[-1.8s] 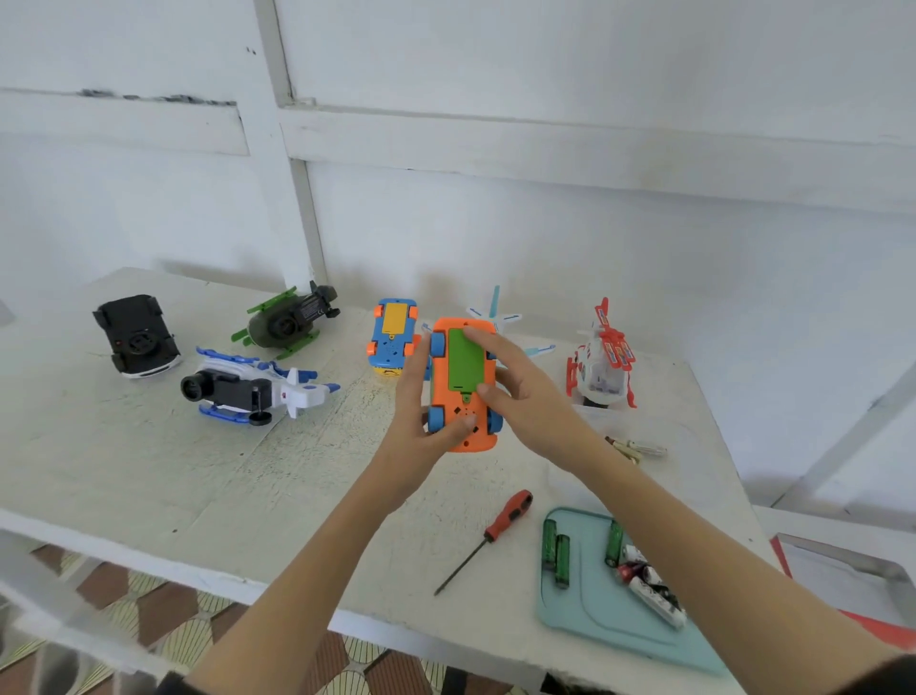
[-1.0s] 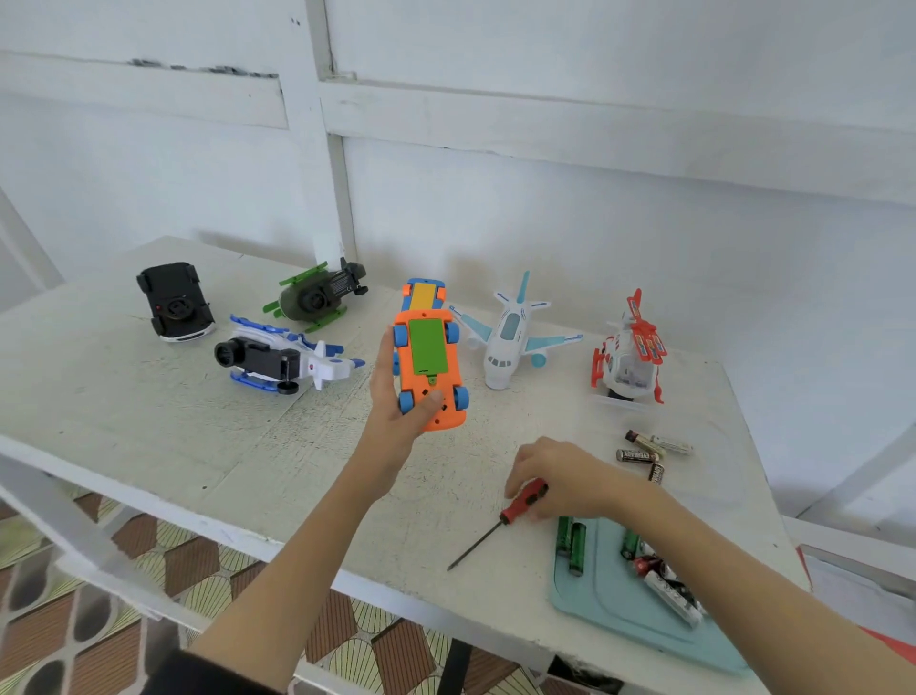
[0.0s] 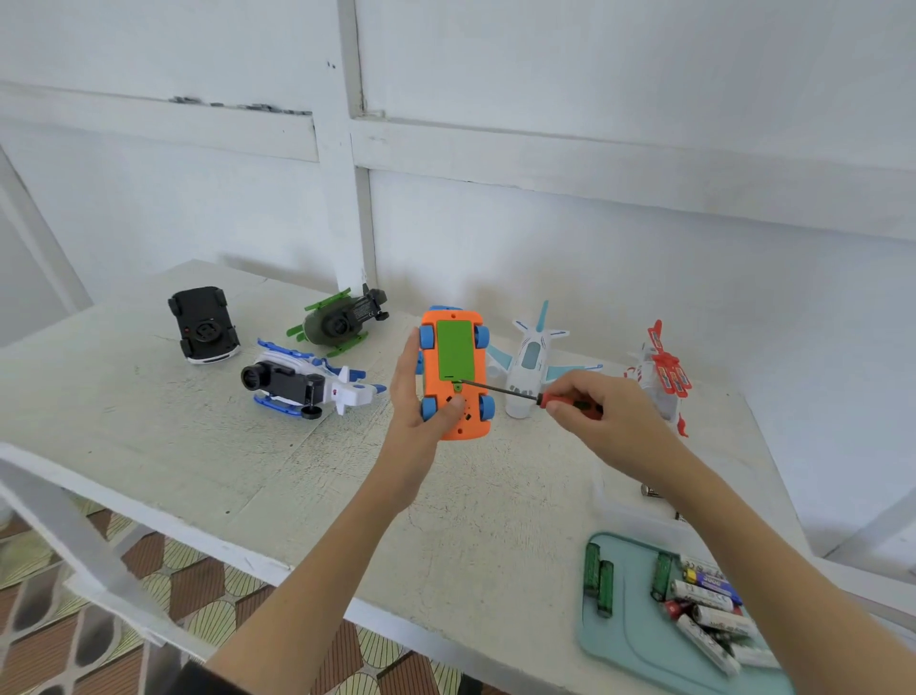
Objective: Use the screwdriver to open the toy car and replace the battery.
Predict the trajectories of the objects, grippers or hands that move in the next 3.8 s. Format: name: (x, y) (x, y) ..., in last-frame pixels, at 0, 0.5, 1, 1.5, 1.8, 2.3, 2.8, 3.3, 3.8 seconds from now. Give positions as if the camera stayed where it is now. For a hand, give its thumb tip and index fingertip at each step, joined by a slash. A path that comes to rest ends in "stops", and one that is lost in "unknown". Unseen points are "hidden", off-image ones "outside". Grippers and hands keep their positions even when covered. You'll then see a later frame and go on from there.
orange toy car: (455, 374) (458, 366) (462, 364) (466, 371) (468, 374) (471, 376) (474, 386) stops
red-handled screwdriver: (535, 397) (537, 395) (543, 394) (550, 396) (549, 397) (555, 402) (558, 409) (557, 400) (551, 397)
green battery cover: (455, 350) (458, 341) (462, 340) (469, 347) (472, 351) (474, 353) (486, 367) stops
left hand: (463, 396)/(425, 332) (467, 390)/(425, 323) (476, 388)/(430, 320) (480, 393)/(435, 323) (468, 397)/(439, 334) (476, 397)/(437, 330) (474, 412)/(460, 345) (480, 412)/(461, 343) (470, 413)/(445, 342)
right hand: (549, 401)/(539, 401) (547, 400)/(547, 409) (552, 397)/(556, 410) (559, 401)/(567, 410) (563, 406)/(572, 409) (569, 413)/(579, 415) (565, 409)/(567, 408) (543, 398)/(546, 366) (550, 364)/(550, 371)

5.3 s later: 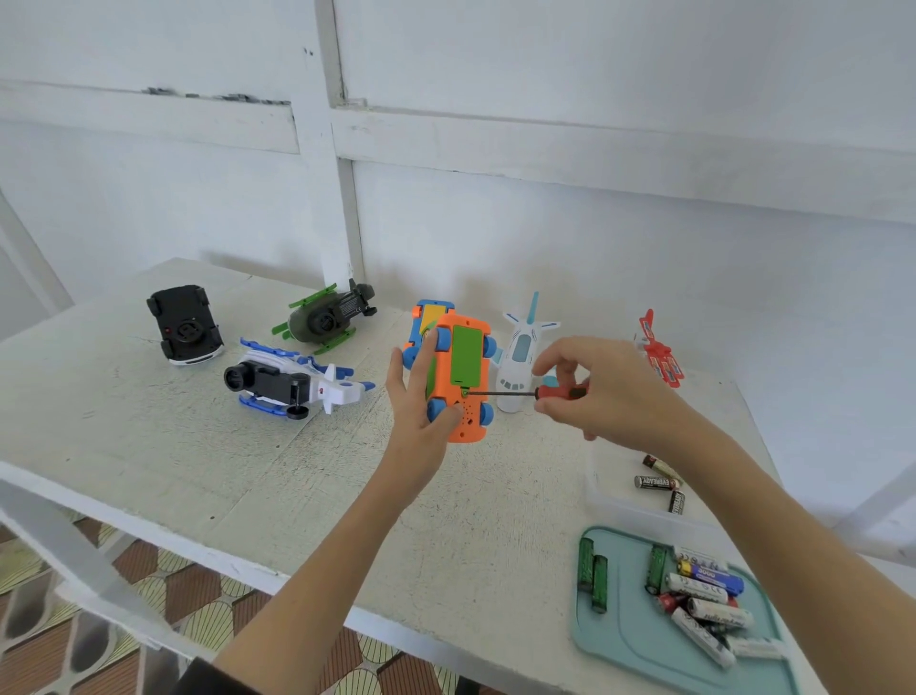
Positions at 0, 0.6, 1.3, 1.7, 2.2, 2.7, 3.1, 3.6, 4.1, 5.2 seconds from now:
orange toy car: (458, 378) (456, 372) (457, 372) (455, 373) (455, 374) (461, 375) (468, 376) (469, 380) (476, 396) (439, 424)
red-handled screwdriver: (532, 393) (533, 396) (527, 395) (523, 397) (523, 397) (531, 400) (537, 400) (549, 400) (543, 406) (540, 489)
green battery cover: (467, 357) (456, 348) (454, 347) (451, 347) (451, 345) (458, 346) (465, 348) (468, 354) (477, 372) (497, 472)
left hand: (451, 407)/(435, 332) (459, 398)/(422, 325) (461, 397)/(423, 329) (452, 395)/(416, 335) (453, 393)/(424, 332) (459, 397)/(433, 332) (464, 398)/(437, 333) (465, 396)/(438, 335) (473, 408)/(451, 349) (427, 437)/(421, 371)
right hand: (537, 397)/(534, 374) (532, 402)/(524, 393) (529, 397)/(521, 392) (529, 399)/(519, 399) (527, 398)/(515, 392) (536, 402)/(523, 393) (540, 400)/(526, 392) (552, 404)/(539, 399) (537, 407)/(528, 379) (546, 489)/(499, 474)

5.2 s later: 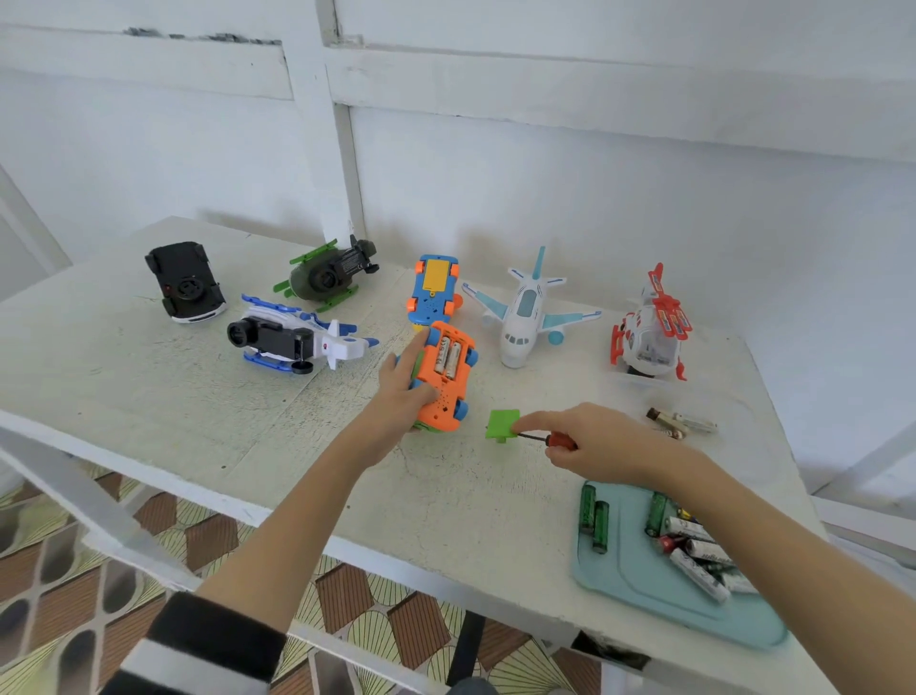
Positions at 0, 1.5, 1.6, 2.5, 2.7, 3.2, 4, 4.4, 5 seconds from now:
orange toy car: (444, 377) (619, 344) (639, 346) (688, 350) (688, 342) (677, 332) (670, 331) (674, 344) (676, 328)
red-handled screwdriver: (544, 438) (722, 329) (736, 333) (800, 364) (812, 334) (793, 328) (787, 322) (802, 340) (751, 360)
green battery cover: (501, 424) (503, 454) stops
white battery: (452, 360) (647, 326) (670, 329) (726, 344) (726, 334) (712, 319) (706, 317) (707, 339) (712, 310)
white battery: (442, 355) (626, 320) (647, 322) (703, 335) (703, 326) (687, 313) (682, 311) (689, 332) (686, 304)
left hand: (431, 390)/(425, 324) (598, 358)/(626, 284) (621, 363)/(652, 283) (652, 362)/(714, 299) (652, 356)/(719, 289) (645, 349)/(691, 279) (642, 348)/(686, 278) (642, 359)/(696, 297) (657, 347)/(685, 271)
right hand: (550, 437)/(504, 424) (738, 326)/(729, 333) (753, 333)/(745, 337) (815, 364)/(807, 373) (828, 340)/(817, 347) (810, 333)/(795, 341) (806, 329)/(797, 339) (823, 345)/(824, 361) (763, 366)/(752, 374)

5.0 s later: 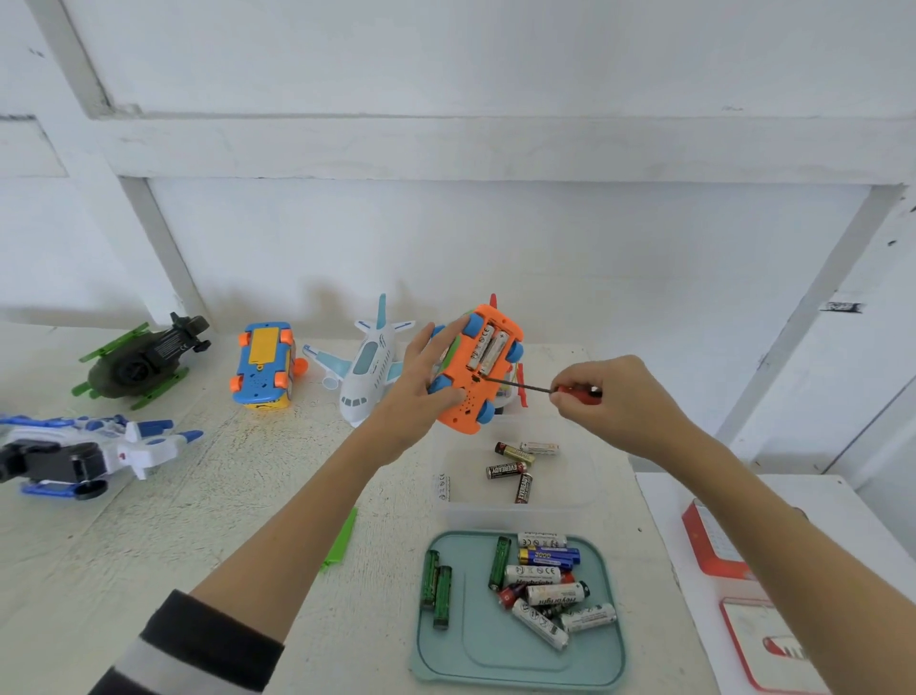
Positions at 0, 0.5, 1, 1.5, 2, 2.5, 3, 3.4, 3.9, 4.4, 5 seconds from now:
orange toy car: (477, 370) (463, 363) (462, 365) (457, 369) (473, 391) (482, 405) (490, 417) (471, 390) (477, 388) (475, 409) (485, 383)
red-handled screwdriver: (547, 390) (529, 392) (518, 395) (543, 388) (572, 385) (569, 395) (544, 398) (561, 368) (556, 368) (574, 376) (552, 394)
white battery: (494, 351) (474, 341) (473, 344) (469, 348) (492, 383) (501, 405) (521, 417) (537, 457) stops
white battery: (481, 345) (460, 338) (460, 342) (454, 346) (481, 376) (494, 398) (485, 381) (478, 367) (479, 363) (487, 391) (490, 357)
left hand: (465, 392)/(472, 313) (455, 388)/(447, 309) (452, 392)/(444, 314) (445, 393)/(440, 315) (447, 413)/(476, 345) (453, 421)/(502, 362) (463, 433)/(522, 384) (461, 409)/(475, 336) (459, 409)/(465, 339) (456, 427)/(483, 353) (475, 406)/(484, 325)
right hand: (557, 393)/(551, 402) (537, 397)/(540, 412) (525, 395)/(535, 414) (546, 395)/(547, 402) (581, 389)/(579, 397) (582, 387)/(582, 400) (551, 378)/(556, 375) (570, 368)/(570, 376) (568, 368)/(570, 382) (590, 378)/(602, 390) (564, 397)/(563, 410)

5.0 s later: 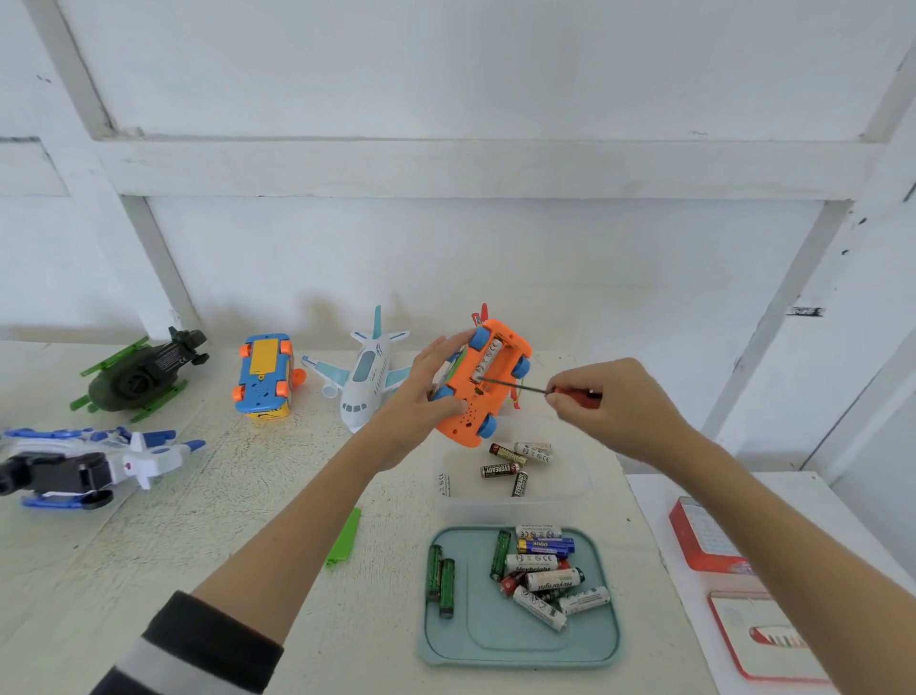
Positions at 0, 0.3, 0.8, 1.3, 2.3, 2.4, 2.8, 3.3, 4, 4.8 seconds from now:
orange toy car: (482, 383) (476, 374) (471, 365) (468, 388) (485, 402) (487, 401) (480, 397) (435, 386) (261, 423) (332, 404)
red-handled screwdriver: (544, 391) (532, 396) (521, 396) (550, 369) (575, 387) (572, 384) (570, 396) (536, 388) (354, 566) (362, 586)
white battery: (487, 358) (476, 350) (465, 341) (475, 366) (498, 392) (499, 389) (500, 414) (479, 486) stops
left hand: (473, 404)/(480, 329) (466, 399)/(464, 329) (461, 389)/(452, 326) (458, 409)/(468, 334) (463, 419)/(502, 361) (467, 417)/(501, 357) (461, 421)/(511, 370) (428, 406)/(427, 337) (253, 456)/(233, 387) (315, 436)/(301, 366)
right hand: (556, 394)/(555, 405) (540, 399)/(552, 416) (529, 401)/(531, 416) (560, 373)/(562, 386) (588, 390)/(587, 405) (584, 389)/(591, 404) (584, 396)/(592, 408) (544, 392)/(537, 397) (366, 550)/(358, 553) (447, 575)/(433, 582)

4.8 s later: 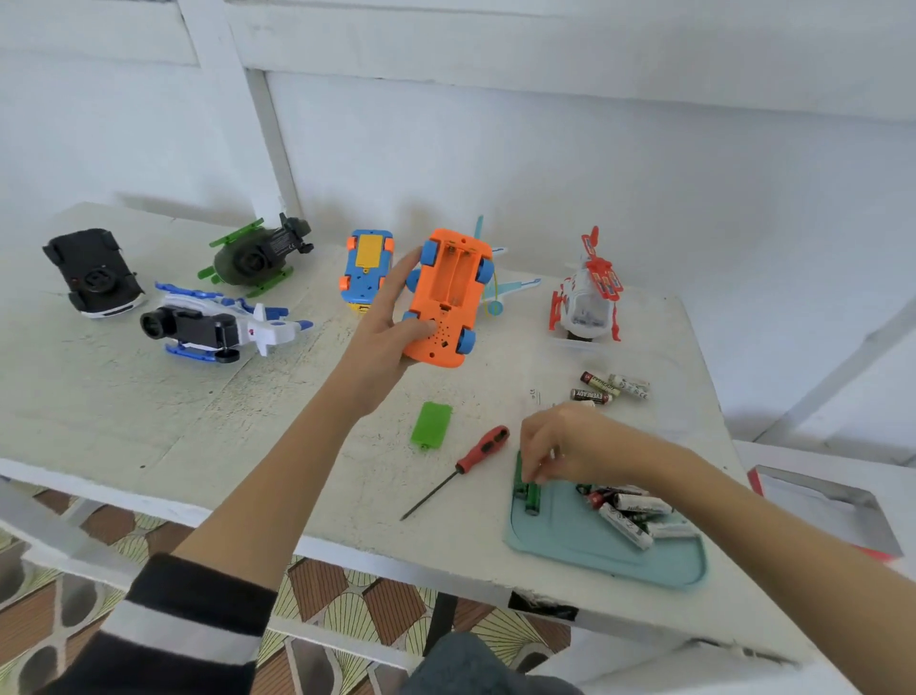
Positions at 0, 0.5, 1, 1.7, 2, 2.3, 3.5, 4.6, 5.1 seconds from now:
orange toy car: (447, 298) (480, 309) (491, 307) (496, 318) (498, 319) (501, 306) (489, 307) (502, 311) (502, 311)
green battery: (532, 496) (552, 494) (555, 294) (523, 289) (519, 297) (517, 284) (500, 286) (516, 300) hidden
green battery: (520, 477) (520, 477) (520, 477) (520, 477) (520, 477) (520, 477) (539, 488) (519, 278) (503, 282)
left hand: (427, 327)/(422, 255) (461, 334)/(458, 260) (470, 335)/(467, 261) (492, 344)/(480, 264) (493, 344)/(482, 270) (497, 333)/(481, 257) (483, 336)/(469, 263) (499, 337)/(481, 264) (497, 332)/(479, 260)
right hand: (536, 479)/(523, 481) (552, 502)/(537, 485) (561, 297)/(550, 280) (525, 283)/(538, 272) (521, 283)/(527, 270) (521, 269)/(525, 259) (542, 495)/(517, 476) (520, 271)/(511, 261) (505, 297)/(505, 297)

